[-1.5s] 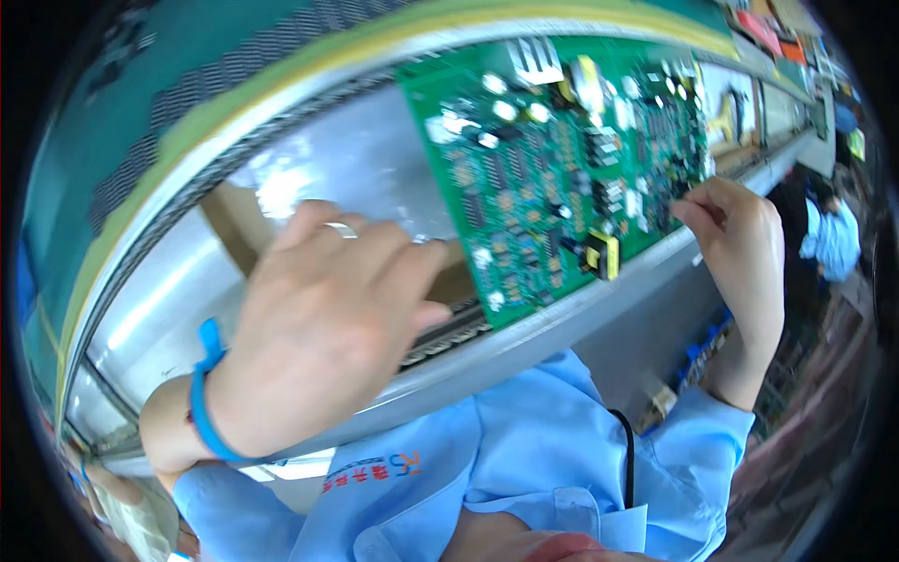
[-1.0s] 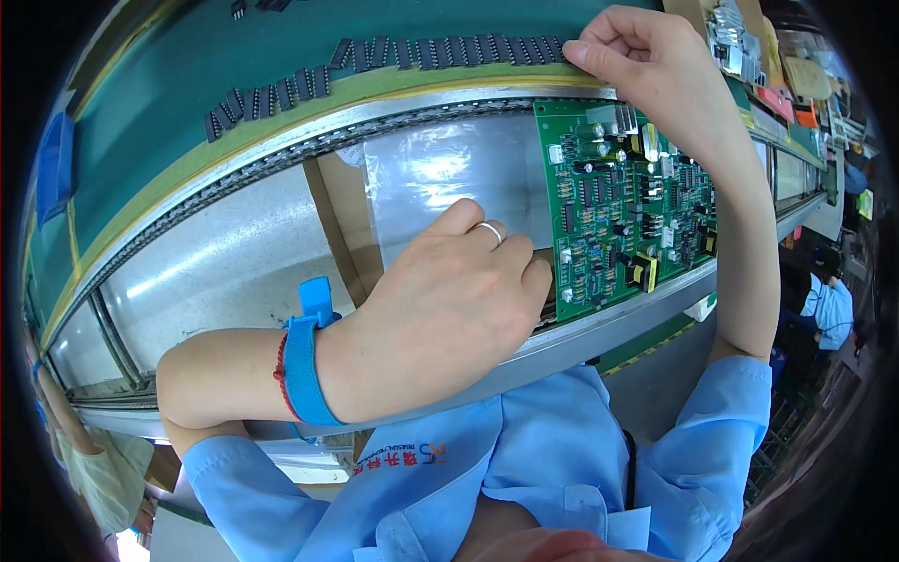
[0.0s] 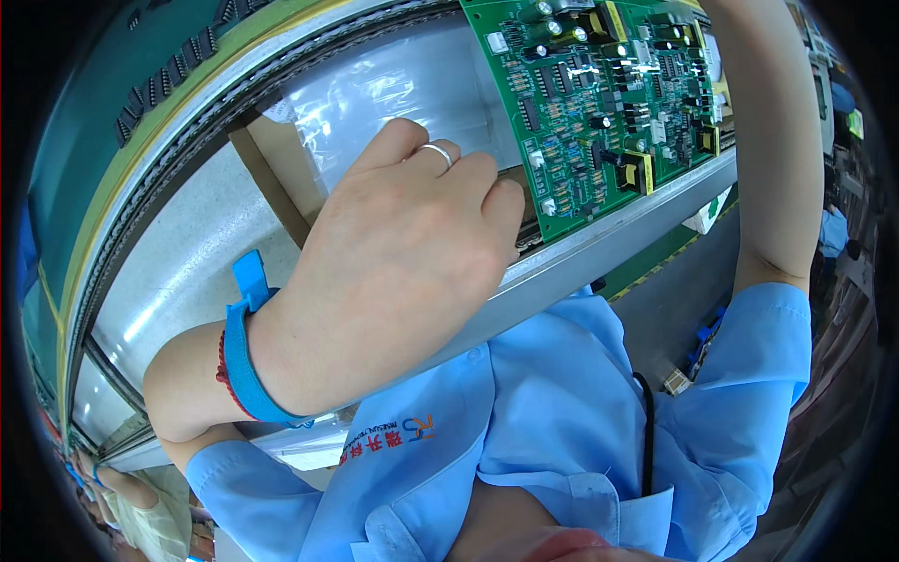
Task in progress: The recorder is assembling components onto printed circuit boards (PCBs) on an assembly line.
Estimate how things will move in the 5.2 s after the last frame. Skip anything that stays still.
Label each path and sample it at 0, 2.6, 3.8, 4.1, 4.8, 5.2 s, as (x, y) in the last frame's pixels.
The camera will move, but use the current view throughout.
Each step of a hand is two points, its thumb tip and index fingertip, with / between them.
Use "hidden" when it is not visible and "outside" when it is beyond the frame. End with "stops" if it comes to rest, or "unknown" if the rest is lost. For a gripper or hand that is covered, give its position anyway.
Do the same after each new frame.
green circuit board with yellow transformers: (618, 105) (618, 105) (618, 105) (618, 105) (618, 105) (484, 63)
black IC chip: hidden (591, 193) (431, 156) stops
right hand: outside (606, 184)/(635, 193) (509, 201)/(534, 187) (566, 145)/(582, 128) (438, 233)/(435, 221) (368, 246)/(350, 235)

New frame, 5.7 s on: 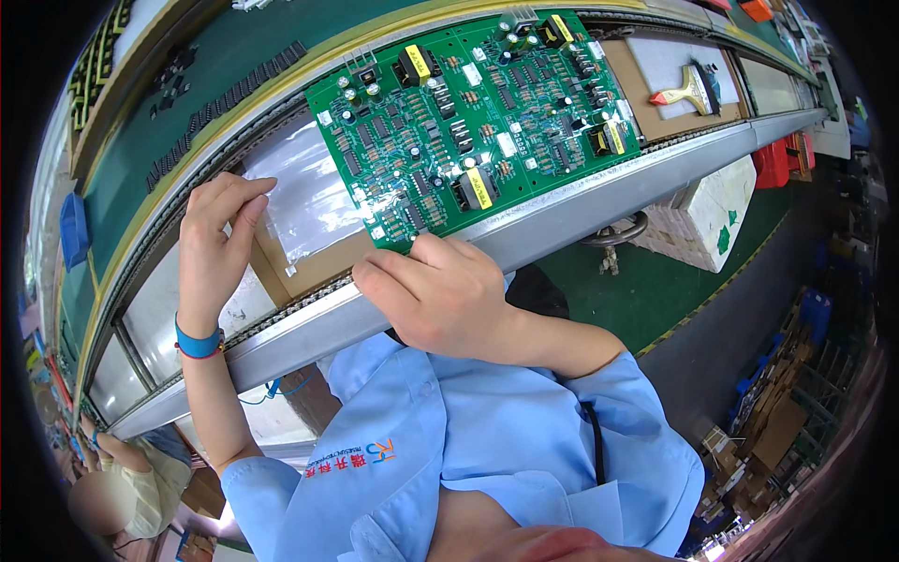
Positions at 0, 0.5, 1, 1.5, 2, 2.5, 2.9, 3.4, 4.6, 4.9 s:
green circuit board with yellow transformers: (478, 124) (521, 109) (522, 108) (524, 106) (585, 88) (637, 79) (644, 82) (654, 99) (658, 92) (659, 106)
left hand: (257, 202)/(266, 184) (259, 206)/(267, 189) (276, 210)/(282, 197) (277, 213)/(282, 201) (282, 217)/(285, 204) (290, 223)/(293, 210) (286, 223)/(291, 208) (277, 224)/(281, 211) (290, 227)/(292, 216) (281, 237)/(276, 233)
right hand: (385, 283)/(365, 267) (432, 250)/(423, 235) (430, 240)/(425, 227) (431, 242)/(427, 228) (519, 205)/(517, 194) (589, 165)/(589, 159) (584, 165)/(587, 161) (560, 175)/(568, 173) (575, 155)/(582, 156) (571, 188)/(582, 194)

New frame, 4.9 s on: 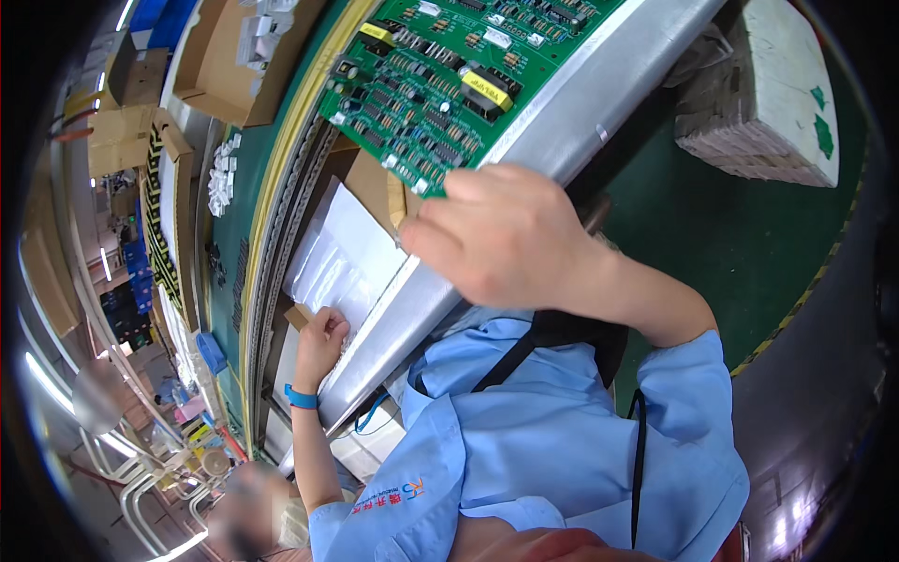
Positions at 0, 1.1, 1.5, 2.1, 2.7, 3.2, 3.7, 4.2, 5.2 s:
green circuit board with yellow transformers: (449, 70) (356, 96) outside stops
left hand: (343, 326)/(339, 324) (378, 286)/(375, 285) (377, 228)/(375, 228) (364, 254)/(362, 242) (350, 272)/(352, 264) (373, 286)/(369, 277) (401, 297)/(396, 291) (389, 272)/(390, 277) (372, 285)/(374, 292)
right hand: (434, 246)/(449, 246) (487, 149)/(473, 140) outside outside (299, 3)/(280, 4) (305, 262)/(298, 253) (323, 224)/(311, 213) (305, 221)/(293, 210) (282, 214)/(264, 216)

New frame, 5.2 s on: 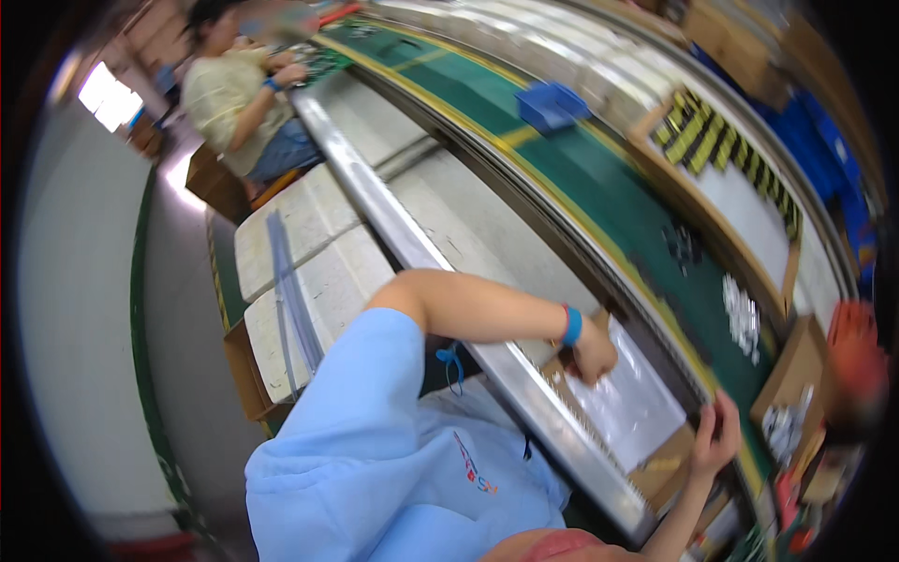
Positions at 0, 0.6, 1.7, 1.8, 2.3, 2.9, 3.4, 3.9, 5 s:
left hand: (585, 385)/(572, 378) (575, 379)/(571, 373) (577, 379)/(573, 371) (576, 380)/(572, 371) (578, 376)/(574, 368) (579, 376)/(575, 368) (588, 378)/(577, 371) (586, 375)/(577, 369) (572, 364)/(563, 357)
right hand: (705, 407)/(713, 392) (622, 442)/(636, 421) (620, 442)/(631, 418) (620, 442)/(632, 419) (618, 441)/(630, 419) (621, 441)/(632, 418) (626, 445)/(637, 422) (627, 441)/(638, 417) (607, 435)/(618, 414)

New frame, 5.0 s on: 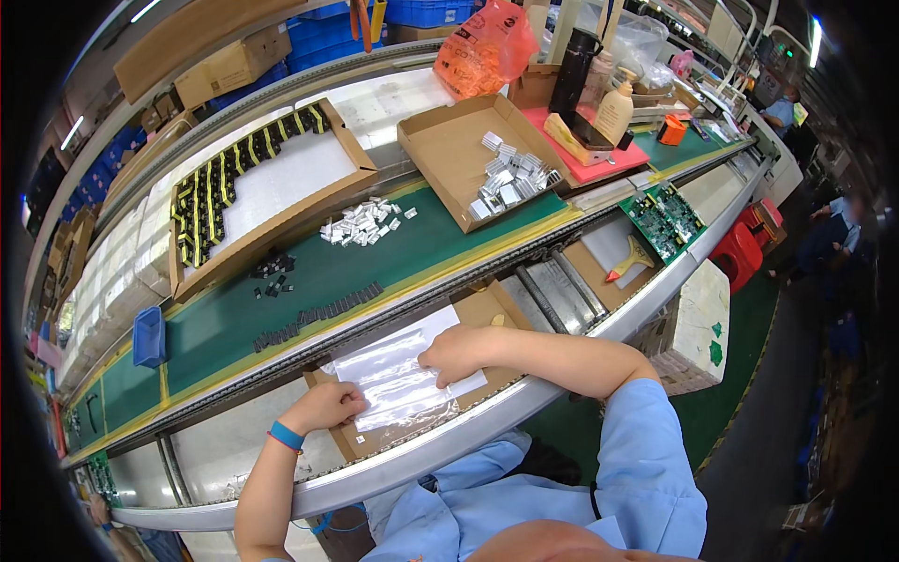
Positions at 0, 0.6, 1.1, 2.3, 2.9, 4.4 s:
green circuit board without transformers: (101, 478) (101, 478) (101, 478) (101, 478) (101, 478) (176, 474)
left hand: (364, 404)/(358, 408) (370, 400)/(365, 404) (374, 398)/(368, 399) (374, 398)/(369, 401) (376, 397)/(370, 401) (143, 506)/(144, 506)
right hand: (444, 389)/(432, 368) (448, 384)/(432, 363) (451, 382)/(436, 362) (450, 379)/(437, 359) (452, 379)/(438, 358) (406, 229)/(393, 225)

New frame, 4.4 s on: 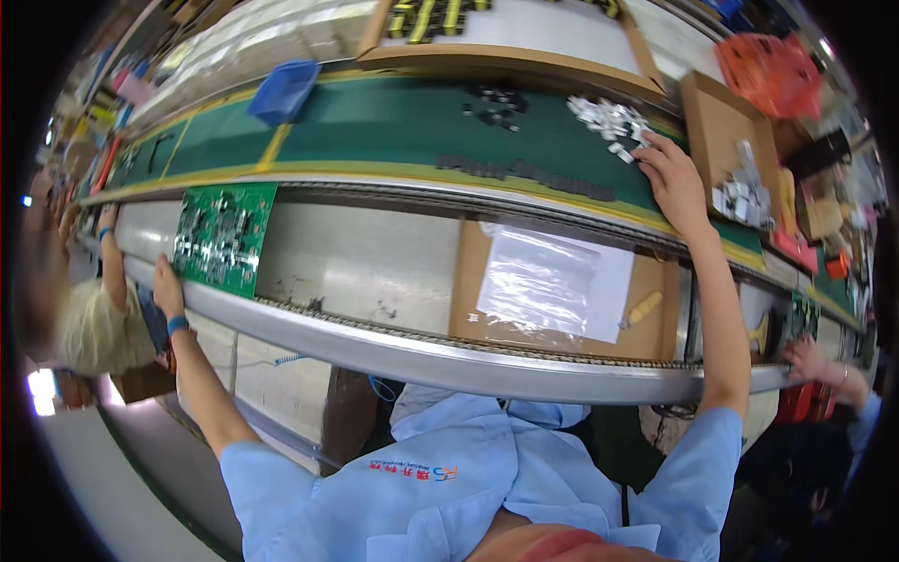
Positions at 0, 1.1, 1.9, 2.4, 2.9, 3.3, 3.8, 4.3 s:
green circuit board without transformers: (222, 236) (499, 284) stops
white plastic connector: hidden (658, 182) (614, 270) (607, 269) stops
white plastic connector: hidden hidden (582, 188) (498, 232) (492, 247) stops
left hand: (163, 255)/(164, 254) (588, 159)/(585, 145) (588, 201)/(581, 188) (497, 242)/(491, 221) (481, 254)/(489, 235) (490, 241)/(500, 220) (589, 119)/(579, 112) (597, 126)/(591, 110)
right hand: (647, 166)/(640, 153) (648, 186)/(653, 181) (611, 267)/(605, 260) (608, 268)/(611, 258) (658, 183)/(664, 170) (657, 180)/(661, 174) (654, 186)/(649, 174) (646, 186)/(638, 177)

